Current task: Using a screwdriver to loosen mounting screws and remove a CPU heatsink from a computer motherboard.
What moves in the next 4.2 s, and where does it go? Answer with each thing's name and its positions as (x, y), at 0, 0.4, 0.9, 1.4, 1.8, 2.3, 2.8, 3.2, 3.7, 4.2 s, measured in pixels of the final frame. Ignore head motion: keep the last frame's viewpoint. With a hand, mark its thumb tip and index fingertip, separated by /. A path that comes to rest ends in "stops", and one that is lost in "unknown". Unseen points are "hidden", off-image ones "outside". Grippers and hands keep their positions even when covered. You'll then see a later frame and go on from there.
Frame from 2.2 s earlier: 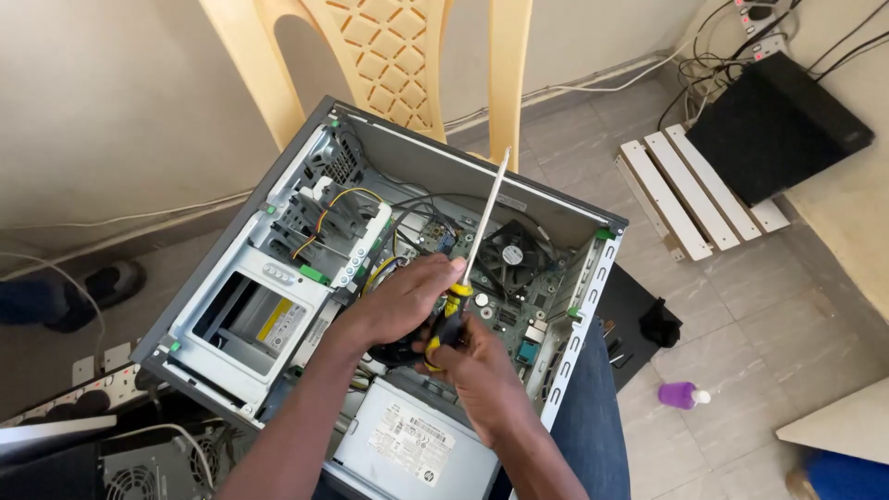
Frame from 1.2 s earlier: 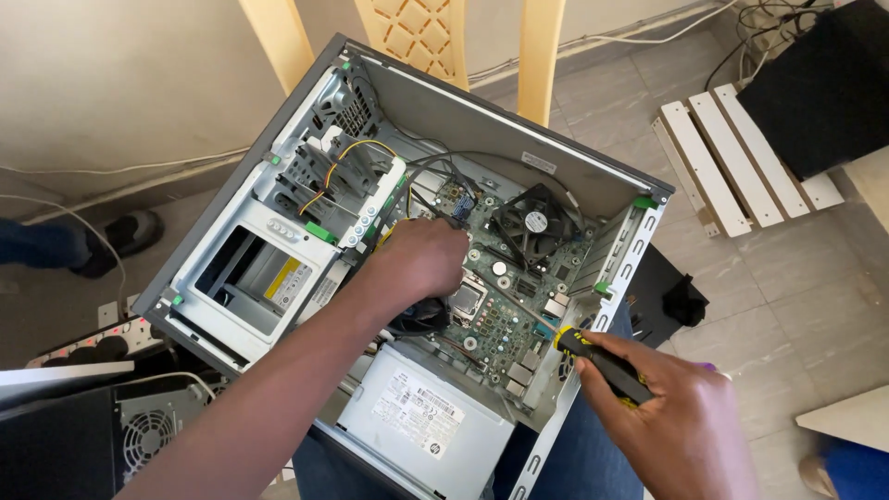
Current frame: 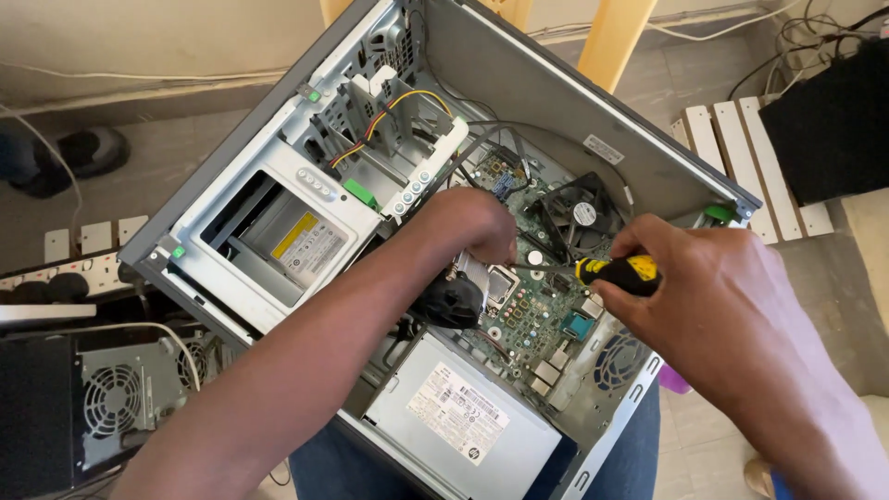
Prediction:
yellow and black screwdriver: (585, 271) (562, 270) (557, 259) (537, 253) (553, 260) (569, 266) (570, 256) (543, 258) (547, 261) (556, 255)
CPU heatsink with black fan: (456, 293) (459, 294) (460, 291) (470, 283) (464, 291) stops
left hand: (484, 243)/(500, 247) (504, 259)/(489, 251) (506, 261)/(499, 251) (510, 271)/(500, 251) (506, 230)/(504, 231) (469, 231)/(507, 259) (488, 259)/(496, 248) (469, 243)/(497, 249) (492, 256)/(495, 245) (499, 271)/(493, 248)
right hand: (597, 294)/(618, 263) (554, 286)/(600, 301) (576, 264)/(591, 261) (629, 180)/(559, 265) (469, 234)/(496, 303) (569, 244)/(584, 267) (568, 264)/(599, 282) (559, 276)/(574, 264) (547, 272)/(562, 267) (558, 271)/(575, 237)

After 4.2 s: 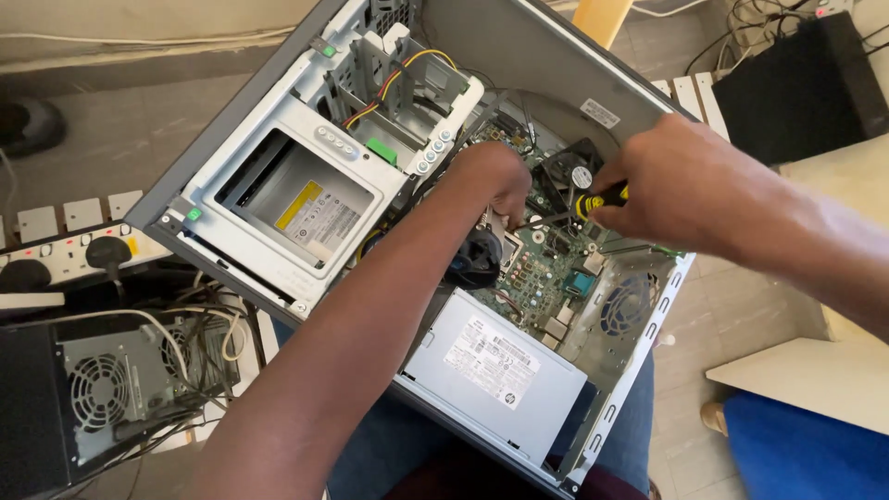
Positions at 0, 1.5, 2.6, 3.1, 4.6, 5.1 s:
yellow and black screwdriver: (585, 207) (592, 216) (596, 224) (593, 225) (597, 227) (572, 220)
left hand: (513, 231)/(502, 211) (499, 216)/(506, 202) (509, 223)/(511, 207) (489, 204)/(507, 213) (500, 205)/(510, 198) (525, 227)/(505, 214)
right hand: (590, 221)/(600, 190) (611, 226)/(590, 211) (603, 219)/(601, 242) (603, 243)/(597, 222) (606, 244)/(601, 219) (618, 240)/(621, 240)

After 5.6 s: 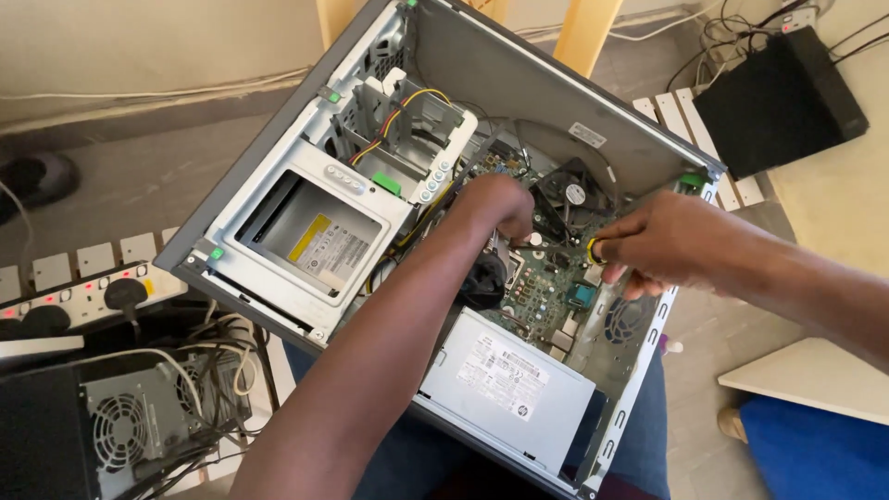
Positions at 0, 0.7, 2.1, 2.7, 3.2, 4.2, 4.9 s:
yellow and black screwdriver: (593, 250) (600, 238) (584, 236) (606, 252) (574, 240) (582, 258) (595, 235)
left hand: (501, 227)/(513, 220) (518, 240)/(519, 227) (519, 238)/(519, 246) (521, 233)/(508, 228) (510, 240)/(508, 244) (527, 239)/(518, 235) (514, 251)/(507, 239)
right hand: (599, 251)/(594, 254) (650, 258)/(593, 235) (632, 245)/(613, 224) (609, 259)/(618, 275) (625, 243)/(630, 239) (580, 281)/(591, 288) (616, 257)/(583, 233)

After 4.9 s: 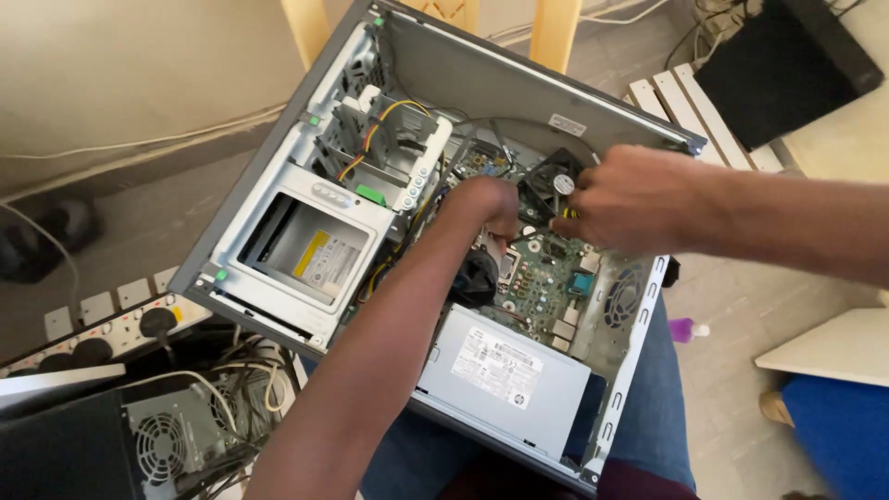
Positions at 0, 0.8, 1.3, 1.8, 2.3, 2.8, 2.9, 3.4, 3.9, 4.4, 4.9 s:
yellow and black screwdriver: (567, 218) (556, 244) (549, 234) (574, 247) (571, 258) (565, 241) (578, 230) (567, 222) (562, 229) (539, 233) (582, 238)
left hand: (498, 244)/(492, 234) (490, 240)/(496, 205) (509, 233)/(500, 249) (506, 250)/(499, 234) (501, 244)/(506, 222) (505, 238)/(501, 247) (507, 242)/(504, 248) (518, 256)/(506, 249) (505, 254)/(503, 234) (506, 239)/(504, 257) (508, 240)/(506, 241)
right hand: (589, 236)/(556, 217) (567, 251)/(598, 268) (591, 231)/(609, 229) (567, 243)/(569, 251) (616, 283)/(568, 249) (551, 257)/(579, 251) (569, 227)/(573, 224) (578, 224)/(584, 245) (598, 236)/(605, 242) (585, 216)/(597, 222) (576, 209)/(585, 212)

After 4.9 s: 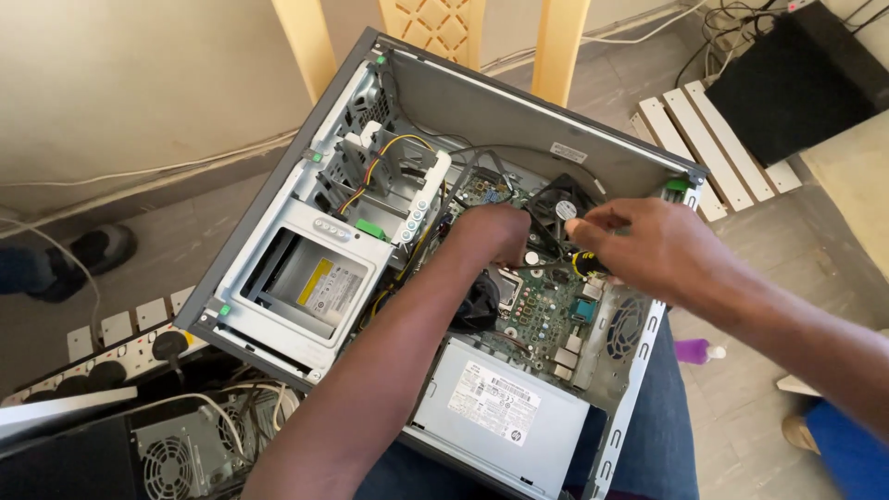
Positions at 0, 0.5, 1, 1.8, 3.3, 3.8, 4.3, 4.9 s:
yellow and black screwdriver: (579, 262) (555, 261) (548, 246) (575, 268) (574, 266) (561, 262) (539, 260) (575, 227)
left hand: (510, 258)/(508, 258) (514, 255)/(509, 257) (521, 249)/(519, 241) (512, 254)/(517, 241) (512, 250)/(523, 232) (511, 246)/(518, 243) (517, 249)/(515, 248) (510, 246)/(511, 245)
right hand: (572, 235)/(583, 235) (582, 280)/(589, 287) (590, 244)/(606, 248) (585, 261)/(590, 281) (572, 255)/(570, 262) (590, 269)/(585, 266) (594, 257)/(616, 262) (618, 115)/(578, 153)

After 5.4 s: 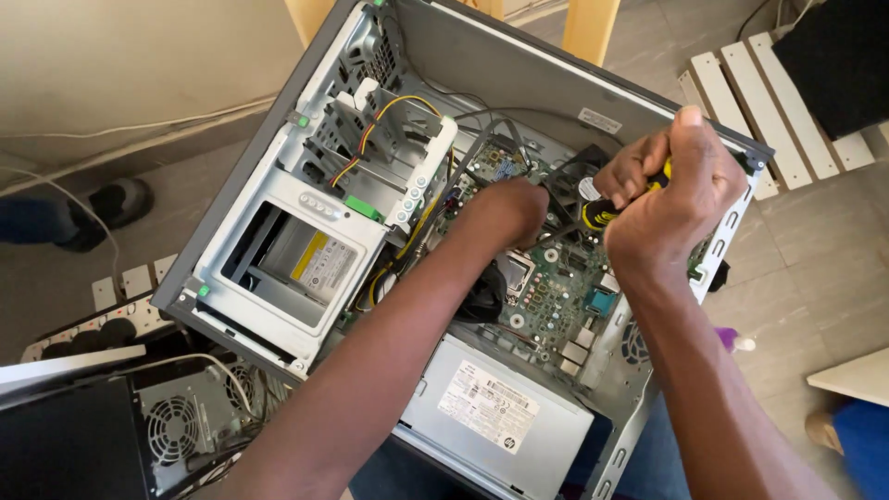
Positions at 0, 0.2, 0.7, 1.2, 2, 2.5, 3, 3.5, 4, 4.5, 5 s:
yellow and black screwdriver: (594, 215) (581, 209) (603, 208) (594, 215) (610, 200) (579, 228) (604, 226) (575, 239) (599, 307) (578, 297) (555, 275)
left hand: (514, 231)/(522, 229) (511, 243)/(522, 229) (534, 258)/(527, 234) (535, 262)/(538, 217) (542, 264)/(536, 228) (523, 247)/(533, 224) (539, 237)/(528, 224) (517, 248)/(530, 233) (509, 250)/(530, 217) (511, 241)/(528, 222) (512, 249)/(529, 235)
right hand: (681, 120)/(646, 174) (645, 132)/(636, 182) (697, 108)/(667, 140) (700, 124)/(660, 131) (692, 101)/(684, 119) (675, 150)/(656, 211) (613, 160)/(579, 204) (647, 156)/(607, 196) (608, 321)/(599, 288) (603, 310)/(598, 293) (594, 323)/(631, 306)

